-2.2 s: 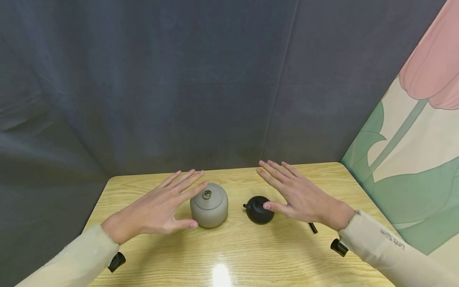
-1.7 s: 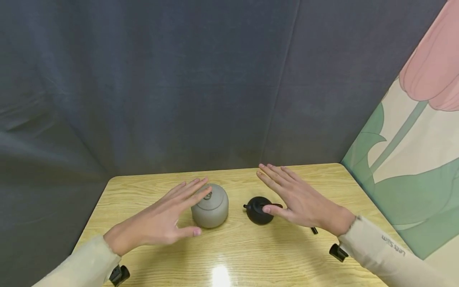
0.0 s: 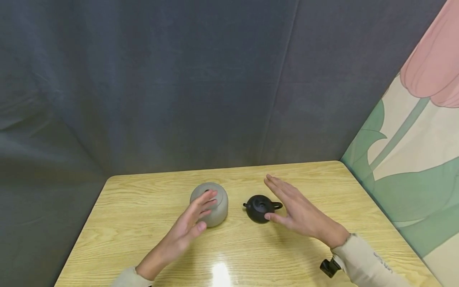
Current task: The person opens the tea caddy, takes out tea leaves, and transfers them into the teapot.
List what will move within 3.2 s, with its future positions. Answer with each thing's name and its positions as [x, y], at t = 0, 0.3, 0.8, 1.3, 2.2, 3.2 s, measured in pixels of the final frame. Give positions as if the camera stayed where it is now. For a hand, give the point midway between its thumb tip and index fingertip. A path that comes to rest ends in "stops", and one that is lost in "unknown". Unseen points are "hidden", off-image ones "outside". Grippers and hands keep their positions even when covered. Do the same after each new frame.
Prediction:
left hand: [214, 206] [216, 209] [220, 213] [229, 218] [248, 213] [251, 203]

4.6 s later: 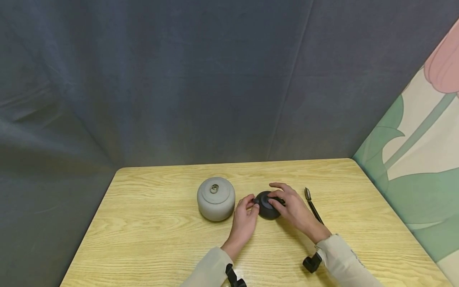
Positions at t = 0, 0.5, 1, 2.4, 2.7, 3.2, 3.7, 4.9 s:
small black teapot lid: [268, 200] [268, 200] [268, 200] [272, 201] [273, 207] [271, 221] [269, 231] [271, 240]
right hand: [273, 199] [273, 199] [274, 200] [278, 203] [278, 209] [276, 221] [273, 232] [275, 240]

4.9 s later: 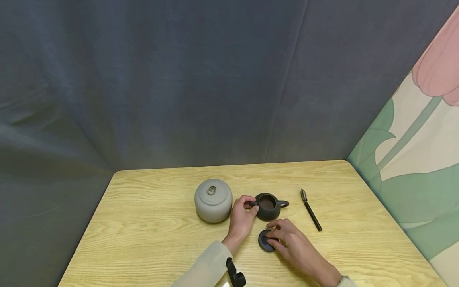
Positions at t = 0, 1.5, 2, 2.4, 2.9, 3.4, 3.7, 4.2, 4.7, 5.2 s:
left hand: [263, 204] [218, 202] [193, 196] [198, 199] [202, 198] [211, 197] stops
right hand: [272, 240] [273, 236] [267, 227] [253, 218] [235, 208] [223, 200] [219, 198] [217, 191] stops

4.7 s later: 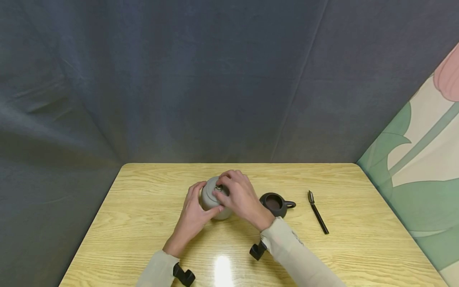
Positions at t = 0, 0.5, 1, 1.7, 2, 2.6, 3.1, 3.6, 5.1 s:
right hand: [219, 189] [222, 188] [224, 187] [226, 189] [228, 193] [229, 189] [222, 185] stops

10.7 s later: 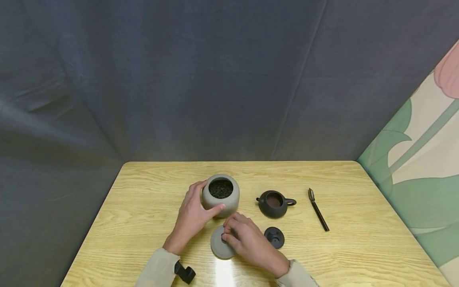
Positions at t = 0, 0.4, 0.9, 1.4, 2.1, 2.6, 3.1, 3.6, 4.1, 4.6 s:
right hand: [229, 237] [225, 235] [224, 236] [224, 234] [226, 232] [227, 233] [238, 227] [255, 219] [275, 213] [290, 212]

